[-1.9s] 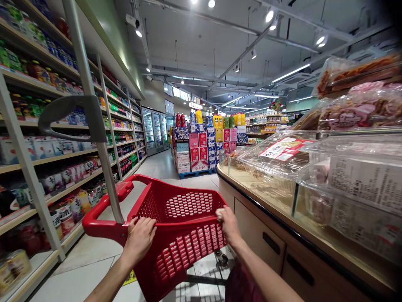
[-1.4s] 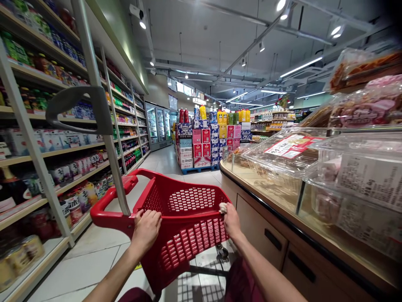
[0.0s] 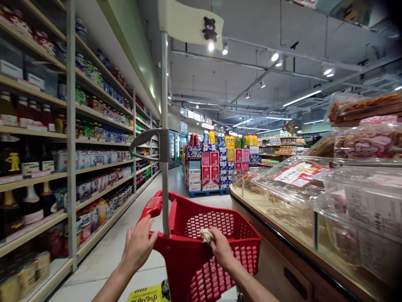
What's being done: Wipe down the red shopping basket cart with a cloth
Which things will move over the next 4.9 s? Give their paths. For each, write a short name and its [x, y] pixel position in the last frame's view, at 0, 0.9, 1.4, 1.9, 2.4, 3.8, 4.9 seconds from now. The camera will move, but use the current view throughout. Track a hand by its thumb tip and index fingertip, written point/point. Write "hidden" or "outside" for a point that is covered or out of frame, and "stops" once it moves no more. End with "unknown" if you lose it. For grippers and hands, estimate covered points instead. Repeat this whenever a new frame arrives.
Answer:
crumpled white cloth: [206, 236] [175, 203] [197, 239] [205, 236] [204, 235] [189, 226] [225, 226]
left hand: [157, 235]/[159, 230] [160, 242]/[163, 239] [159, 243]/[164, 233] [164, 242]/[168, 233] [164, 239]/[168, 231] [169, 240]/[169, 234] [195, 229]/[195, 220]
right hand: [209, 237]/[201, 230] [179, 213]/[170, 205] [204, 240]/[197, 233] [206, 242]/[197, 232] [204, 240]/[196, 229] [194, 235]/[187, 226] [232, 230]/[222, 225]

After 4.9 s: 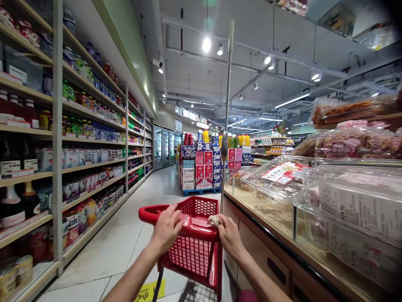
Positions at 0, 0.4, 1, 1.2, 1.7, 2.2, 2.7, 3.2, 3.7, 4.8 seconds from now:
red shopping basket cart: [190, 239] [192, 235] [182, 232] [180, 234] [174, 238] [174, 236] [171, 235] [170, 235] [174, 235] [171, 243]
crumpled white cloth: [214, 221] [216, 217] [201, 209] [181, 211] [189, 215] [187, 215] [174, 216] [160, 216] [149, 214] [183, 222]
left hand: [185, 224]/[185, 215] [193, 224]/[194, 215] [204, 219]/[208, 213] [182, 219]/[186, 214] [186, 220]/[188, 216] [183, 220]/[187, 215] [169, 221]/[174, 214] [166, 219]/[169, 213] [151, 215]/[154, 212] [176, 227]/[182, 218]
right hand: [220, 224]/[211, 219] [219, 223]/[209, 212] [208, 209]/[207, 200] [205, 213]/[205, 203] [204, 213]/[201, 203] [203, 215]/[202, 201] [202, 214]/[200, 202] [200, 214]/[199, 201] [202, 214]/[203, 200] [205, 216]/[205, 203]

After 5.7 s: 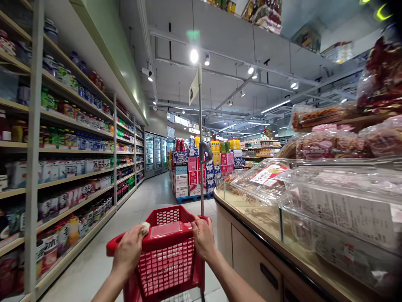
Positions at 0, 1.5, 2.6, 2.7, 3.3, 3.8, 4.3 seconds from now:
crumpled white cloth: [145, 228] [188, 228] [189, 222] [204, 217] [212, 221] [197, 224] [175, 238]
left hand: [152, 229]/[156, 224] [181, 230]/[188, 225] [160, 249]/[161, 228] [161, 247]/[160, 228] [165, 242]/[163, 228] [170, 241]/[167, 228] [161, 245]/[155, 235]
right hand: [193, 222]/[191, 213] [206, 220]/[206, 208] [194, 225]/[193, 226] [207, 218]/[206, 220] [211, 229]/[205, 220] [203, 230]/[197, 222] [192, 236]/[183, 225]

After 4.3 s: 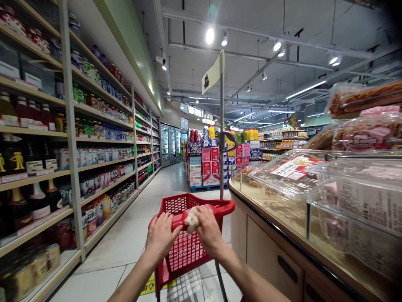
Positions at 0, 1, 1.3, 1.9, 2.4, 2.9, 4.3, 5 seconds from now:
red shopping basket cart: [187, 232] [189, 229] [188, 238] [194, 237] [195, 235] [197, 233] [202, 238] [208, 234]
crumpled white cloth: [192, 221] [224, 219] [232, 214] [217, 224] [243, 203] [240, 213] [179, 245] [155, 255]
left hand: [179, 225]/[173, 216] [210, 230]/[207, 220] [196, 236]/[193, 227] [192, 250]/[187, 234] [195, 252]/[189, 233] [195, 250]/[189, 232] [168, 259]/[167, 239] [144, 271]/[151, 251]
right hand: [208, 221]/[200, 210] [233, 224]/[224, 215] [235, 220]/[228, 211] [229, 223]/[223, 215] [240, 213]/[235, 207] [243, 228]/[239, 223] [190, 243]/[184, 239] [202, 247]/[196, 239]

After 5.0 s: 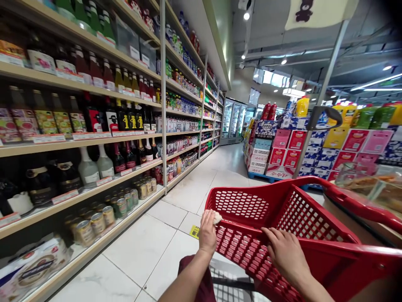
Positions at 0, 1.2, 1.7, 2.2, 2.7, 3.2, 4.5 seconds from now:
red shopping basket cart: [289, 235] [279, 228] [279, 230] [271, 225] [271, 225] [271, 225] [276, 230]
crumpled white cloth: [216, 218] [212, 217] [207, 219] [230, 217] [218, 212] [206, 215] hidden
left hand: [206, 225]/[213, 212] [217, 224]/[224, 214] [214, 223]/[220, 212] [222, 217]/[232, 212] [212, 215]/[214, 213] [213, 220]/[210, 213] [232, 243]/[237, 218]
right hand: [274, 242]/[265, 229] [266, 235]/[262, 229] [266, 237]/[260, 230] [229, 227]/[232, 211] [219, 210]/[219, 208] [213, 226]/[212, 211] [314, 234]/[298, 225]

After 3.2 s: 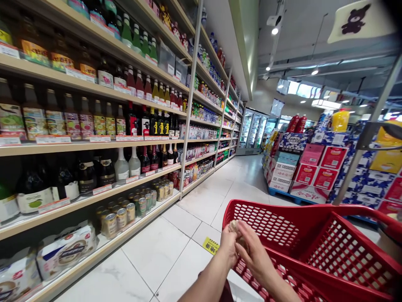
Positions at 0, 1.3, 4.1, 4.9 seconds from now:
red shopping basket cart: [308, 252] [322, 262] hidden [345, 269]
crumpled white cloth: [234, 227] hidden [265, 250] [283, 266]
left hand: [243, 234]/[239, 226] [264, 265]/[268, 237] unknown
right hand: [243, 241]/[242, 224] [379, 278]/[352, 261] [270, 262]/[261, 253] [293, 266]/[288, 254]

